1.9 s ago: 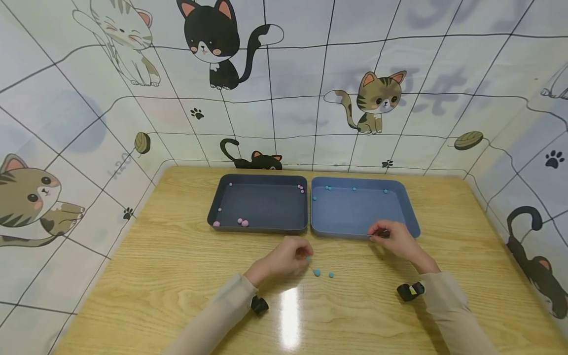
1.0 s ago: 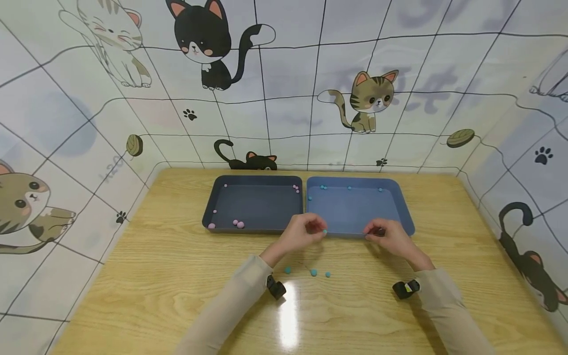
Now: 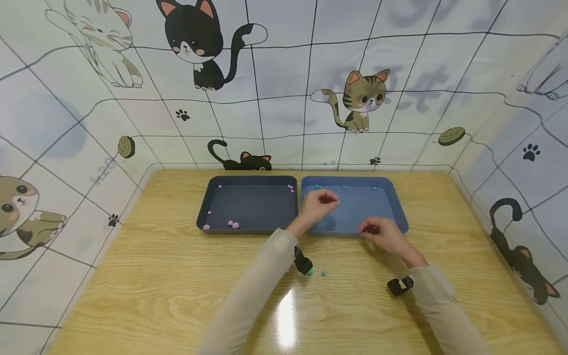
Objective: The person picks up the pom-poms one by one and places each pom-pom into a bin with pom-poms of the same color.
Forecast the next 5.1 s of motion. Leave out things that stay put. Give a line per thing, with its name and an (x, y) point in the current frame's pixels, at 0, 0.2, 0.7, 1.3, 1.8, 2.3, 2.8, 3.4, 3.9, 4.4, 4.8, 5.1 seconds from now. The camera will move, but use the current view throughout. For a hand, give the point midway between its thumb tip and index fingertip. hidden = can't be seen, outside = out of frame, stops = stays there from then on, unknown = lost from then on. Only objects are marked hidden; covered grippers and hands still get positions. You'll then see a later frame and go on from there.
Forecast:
small teal pom-pom: (337, 202) (341, 199) (344, 230) stops
medium teal pom-pom: (283, 269) (283, 269) (283, 269) (283, 269) (283, 269) (283, 269) (283, 269) (283, 269) (283, 269) (281, 266) (290, 255) (300, 240)
left hand: (343, 202) (345, 198) (346, 194) (334, 201) (321, 212) (306, 226) (294, 242) (291, 256) (290, 265) (288, 265) (297, 254) (307, 238)

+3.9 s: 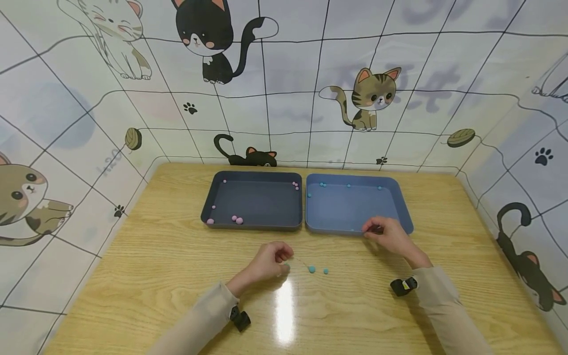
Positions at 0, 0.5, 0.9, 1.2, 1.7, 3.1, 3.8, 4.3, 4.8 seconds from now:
medium teal pom-pom: (287, 266) (286, 263) (295, 252) (306, 237) (324, 214) (335, 224) stops
left hand: (294, 262) (292, 263) (301, 252) (311, 236) (330, 213) (348, 198) (344, 206) (336, 224) (328, 246)

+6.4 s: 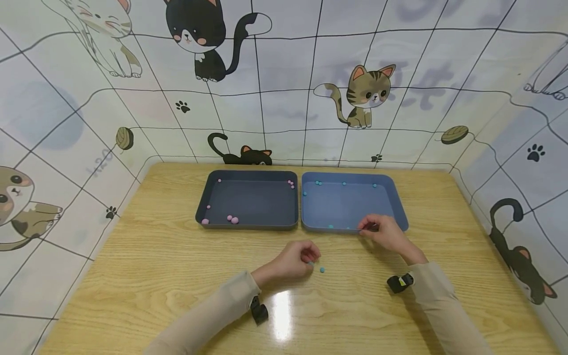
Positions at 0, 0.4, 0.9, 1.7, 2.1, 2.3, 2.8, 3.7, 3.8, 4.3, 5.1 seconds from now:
large teal pom-pom: (311, 263) (321, 246) (330, 224) (336, 205) (335, 201) (341, 215) stops
left hand: (318, 262) (327, 244) (337, 222) (342, 202) (341, 197) (341, 196) (341, 197) (342, 231) (341, 236) (337, 259) (332, 268)

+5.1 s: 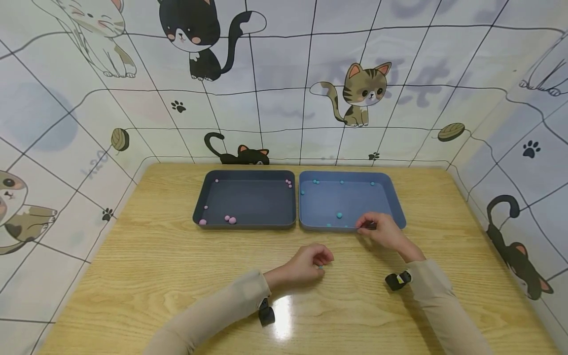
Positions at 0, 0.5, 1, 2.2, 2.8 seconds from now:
left hand: (330, 267) (327, 267) (331, 259) (338, 204) (336, 198)

